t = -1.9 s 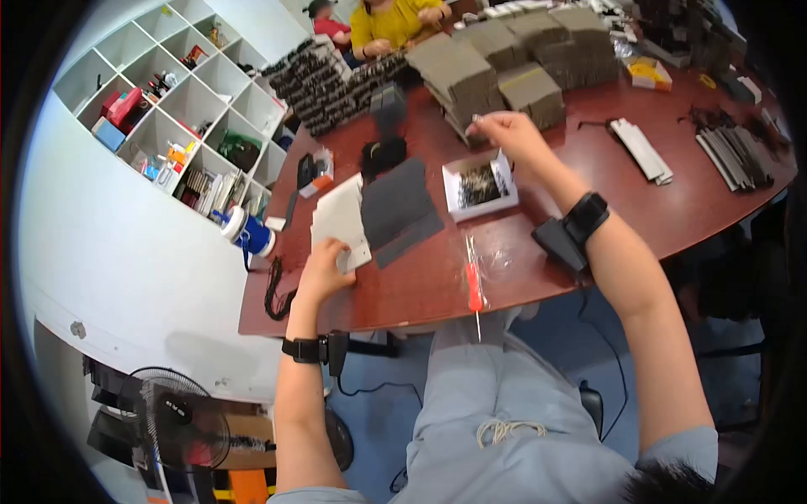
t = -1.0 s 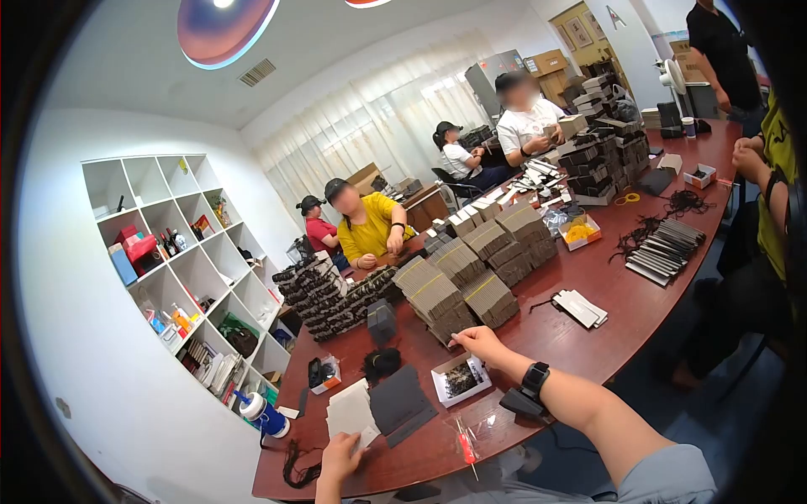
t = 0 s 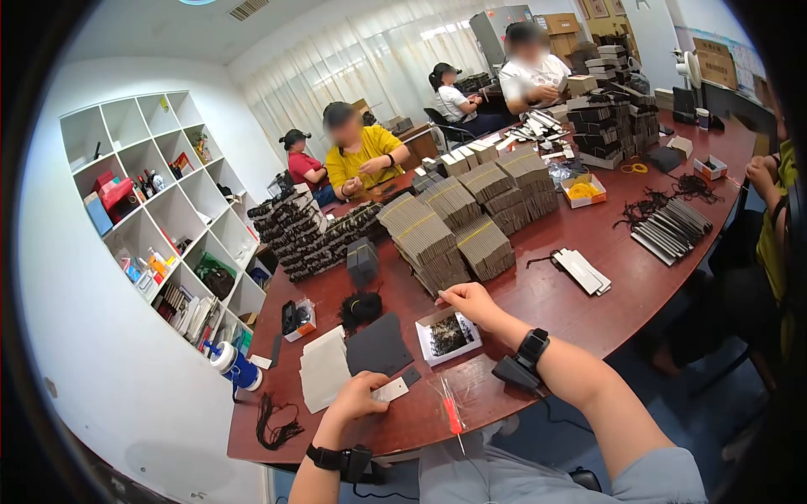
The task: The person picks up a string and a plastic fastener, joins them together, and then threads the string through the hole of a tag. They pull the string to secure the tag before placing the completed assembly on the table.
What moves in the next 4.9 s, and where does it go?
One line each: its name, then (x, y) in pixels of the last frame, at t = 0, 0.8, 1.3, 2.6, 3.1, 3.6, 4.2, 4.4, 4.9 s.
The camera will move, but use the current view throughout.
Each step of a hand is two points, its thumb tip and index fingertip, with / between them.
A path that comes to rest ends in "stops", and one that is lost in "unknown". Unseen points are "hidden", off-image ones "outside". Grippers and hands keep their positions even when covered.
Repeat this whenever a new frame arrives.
white paper tag: (390, 392) (394, 334) (409, 339) (412, 352) (455, 485) (461, 468) (461, 448) (461, 447) (472, 469)
dark gray paper tag: (409, 378) (365, 298) (370, 331) hidden hidden hidden hidden hidden (446, 489)
black string with fastener: (440, 300) (428, 294) (411, 310) (426, 309) hidden hidden (457, 459) (468, 449) (472, 460)
left hand: (386, 404)/(388, 382) (401, 324)/(403, 313) (419, 334)/(422, 322) (408, 341)/(421, 337) (455, 483)/(465, 476) (460, 465)/(471, 460) (457, 446)/(467, 440) (457, 447)/(467, 441) (469, 475)/(471, 465)
right hand: (440, 293)/(439, 302) (431, 296)/(418, 288) (419, 328)/(407, 321) (417, 319)/(413, 308) (467, 477)/(458, 468) (473, 457)/(470, 454) (469, 460)/(469, 452) (476, 449)/(478, 443) (475, 454)/(467, 449)

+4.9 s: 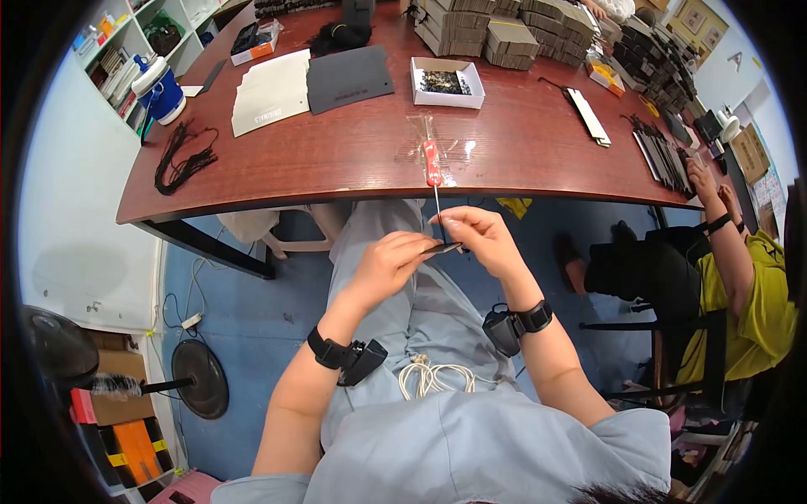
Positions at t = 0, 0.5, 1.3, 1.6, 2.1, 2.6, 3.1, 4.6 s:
white paper tag: (435, 251) (434, 251) (421, 273) (423, 285) (414, 281) (425, 288) (453, 171) (586, 111)
black string with fastener: (443, 234) (442, 236) (436, 248) (453, 240) (462, 257) (472, 213) hidden (554, 80)
left hand: (429, 258)/(435, 244) (426, 259)/(433, 244) (427, 268)/(439, 268) (432, 276)/(441, 278) (423, 269)/(428, 274) (438, 273)/(446, 280) (411, 201)/(419, 181) (478, 490)/outside
right hand: (451, 225)/(440, 217) (447, 222)/(436, 225) (473, 246)/(467, 185) (462, 225)/(457, 200) (506, 261)/(503, 260) (507, 176)/(509, 169) (472, 215)/(469, 222) (533, 133)/(535, 122)

